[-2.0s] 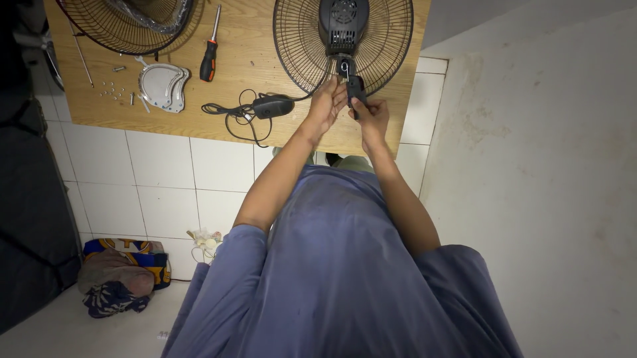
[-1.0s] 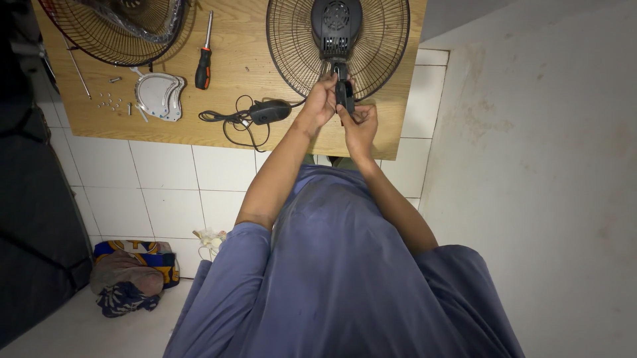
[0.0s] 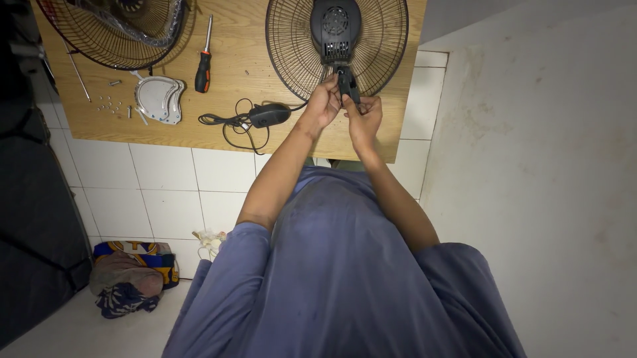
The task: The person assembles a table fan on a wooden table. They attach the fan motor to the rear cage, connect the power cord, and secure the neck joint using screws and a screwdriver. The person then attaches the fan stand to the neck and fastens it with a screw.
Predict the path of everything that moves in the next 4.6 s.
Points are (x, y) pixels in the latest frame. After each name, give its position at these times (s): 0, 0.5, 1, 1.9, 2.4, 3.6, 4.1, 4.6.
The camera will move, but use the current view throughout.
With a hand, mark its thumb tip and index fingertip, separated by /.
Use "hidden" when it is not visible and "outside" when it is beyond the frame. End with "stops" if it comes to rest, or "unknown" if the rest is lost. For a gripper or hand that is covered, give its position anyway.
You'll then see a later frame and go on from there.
black fan motor with rear wire cage: (336, 29) (336, 30) (335, 32) (323, 45) stops
black plastic neck joint: (348, 85) (346, 84) (345, 85) (331, 96) stops
silver bolt: (129, 111) (129, 111) (129, 111) (129, 111) (129, 111) (220, 125) (293, 125) (327, 109)
left hand: (335, 75)/(344, 72) (331, 73)/(343, 78) (331, 77)/(341, 75) (197, 147)/(203, 136) (123, 139)/(121, 133) (155, 136)/(151, 128) (259, 141)/(259, 137) (309, 135)/(305, 120)
right hand: (346, 97)/(359, 99) (343, 89)/(356, 92) (341, 85)/(356, 75) (181, 149)/(172, 139) (99, 140)/(90, 134) (165, 131)/(168, 132) (265, 142)/(267, 137) (320, 125)/(322, 118)

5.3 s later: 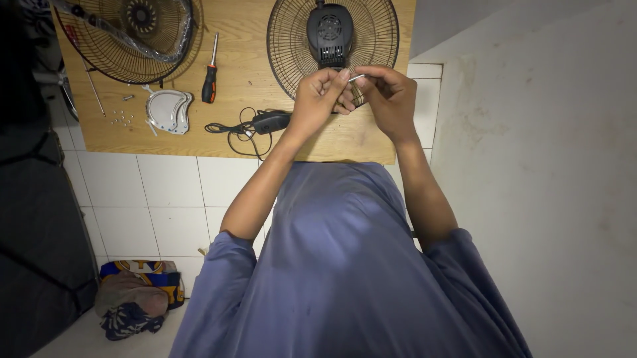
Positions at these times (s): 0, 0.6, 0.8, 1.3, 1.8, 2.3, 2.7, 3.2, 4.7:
black plastic neck joint: (345, 84) (345, 84) (345, 84) (345, 84) (345, 84) (345, 84) (345, 84) (345, 84) (345, 99)
silver bolt: (355, 78) (354, 85) (353, 104) (360, 113) (354, 107) (353, 102) (351, 94) (360, 89) (351, 85)
left hand: (345, 75)/(350, 84) (342, 88)/(341, 79) (349, 110)/(347, 103) (357, 121)/(354, 110) (347, 111)/(347, 106) (347, 106)/(346, 103) (344, 98)/(344, 92) (353, 92)/(353, 88) (348, 83)/(346, 96)
right hand: (360, 79)/(358, 70) (357, 87)/(356, 78) (359, 102)/(358, 95) (365, 113)/(364, 105) (361, 107)/(356, 109) (358, 97)/(354, 101) (355, 93)/(353, 91) (370, 82)/(360, 90) (354, 83)/(350, 84)

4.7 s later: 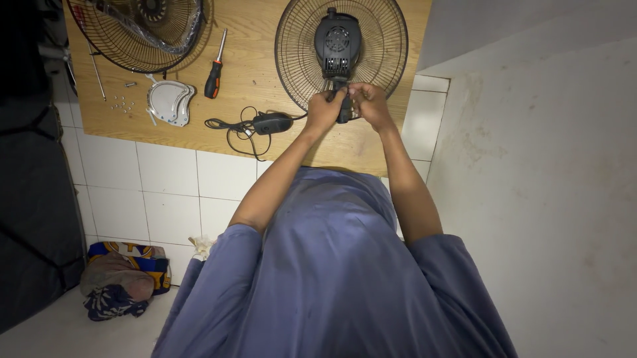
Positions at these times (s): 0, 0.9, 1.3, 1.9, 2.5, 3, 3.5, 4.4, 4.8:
left hand: (345, 88)/(342, 100) (345, 91)/(337, 101) (344, 87)/(336, 100) (345, 90)/(337, 103) (344, 99)/(343, 97) (349, 103)/(343, 98) (322, 94)/(324, 86) (337, 88)/(338, 84) (335, 92)/(335, 82)

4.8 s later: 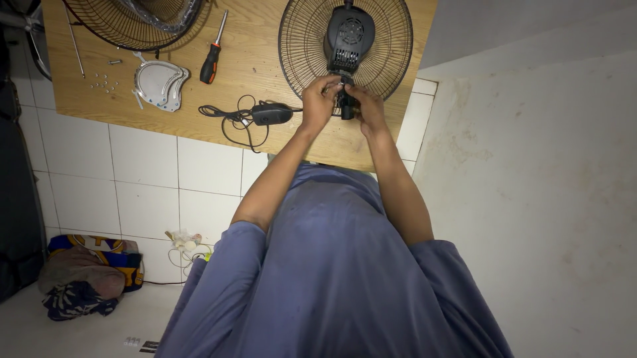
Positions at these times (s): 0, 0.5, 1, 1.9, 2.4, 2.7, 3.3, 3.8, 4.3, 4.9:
left hand: (338, 86)/(339, 76) (337, 86)/(339, 77) (341, 86)/(344, 78) (340, 85)/(342, 77) (338, 87)/(343, 72) (337, 77)/(341, 69) stops

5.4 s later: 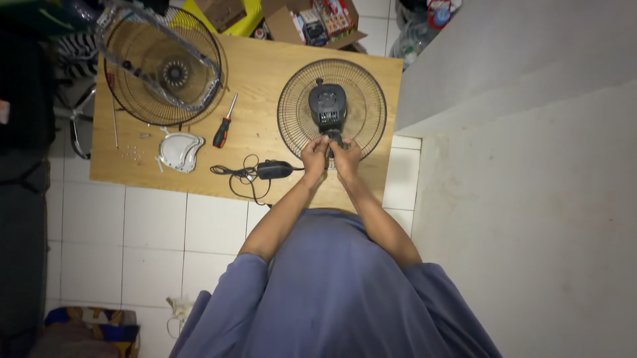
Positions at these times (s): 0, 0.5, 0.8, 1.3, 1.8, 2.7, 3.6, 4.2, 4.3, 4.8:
black and orange screwdriver: (225, 123) (225, 123) (225, 123) (225, 123) (225, 123) (225, 123) (225, 123) (215, 126) (213, 127) (303, 151)
left hand: (326, 138)/(327, 136) (329, 140)/(329, 140) (327, 144)/(328, 141) (329, 144)/(330, 142) (329, 143)/(329, 141) (329, 143)/(330, 140) (287, 135)/(285, 132) (221, 141)/(212, 133) (221, 141)/(214, 136) (310, 186)/(302, 165)
right hand: (332, 141)/(337, 139) (334, 145)/(337, 143) (335, 146)/(336, 146) (338, 147)/(339, 146) (342, 143)/(337, 145) (343, 141)/(336, 145) (347, 143)/(347, 141) (271, 147)/(272, 137) (270, 148)/(271, 139) (298, 161)/(300, 154)

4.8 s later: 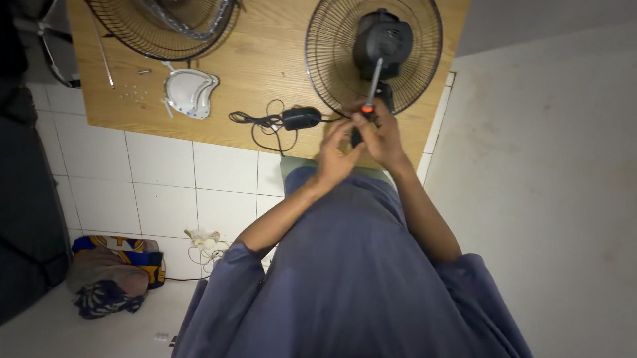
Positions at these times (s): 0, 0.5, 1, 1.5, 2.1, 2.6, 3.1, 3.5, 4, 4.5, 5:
black fan motor with rear wire cage: (379, 45) (379, 45) (379, 45) (384, 42) (380, 39) (386, 37) (389, 38) (390, 37) (389, 35) (387, 37) (384, 39)
black plastic neck joint: (384, 97) (384, 97) (390, 101) (384, 101) (364, 97) (357, 89) stops
black and orange screwdriver: (367, 107) (425, 108) (420, 107) (421, 110) (425, 118) (416, 109) (420, 106) (418, 106) (414, 105) (414, 104) (402, 107)
left hand: (365, 145)/(357, 119) (385, 95)/(375, 85) (391, 91)/(391, 87) (375, 92)/(381, 93) (364, 79)/(378, 95) (367, 68)/(378, 85) (365, 67)/(375, 81) (365, 68)/(375, 81) (366, 67)/(374, 81) (364, 74)/(375, 85) (360, 80)/(371, 89)
right hand: (357, 117)/(357, 106) (413, 105)/(417, 106) (401, 109)/(414, 107) (398, 111)/(414, 108) (420, 126)/(426, 114) (416, 121)/(421, 104) (422, 115)/(424, 101) (420, 115)/(421, 100) (416, 114)/(418, 100) (416, 111)/(422, 101) (408, 126)/(414, 102)

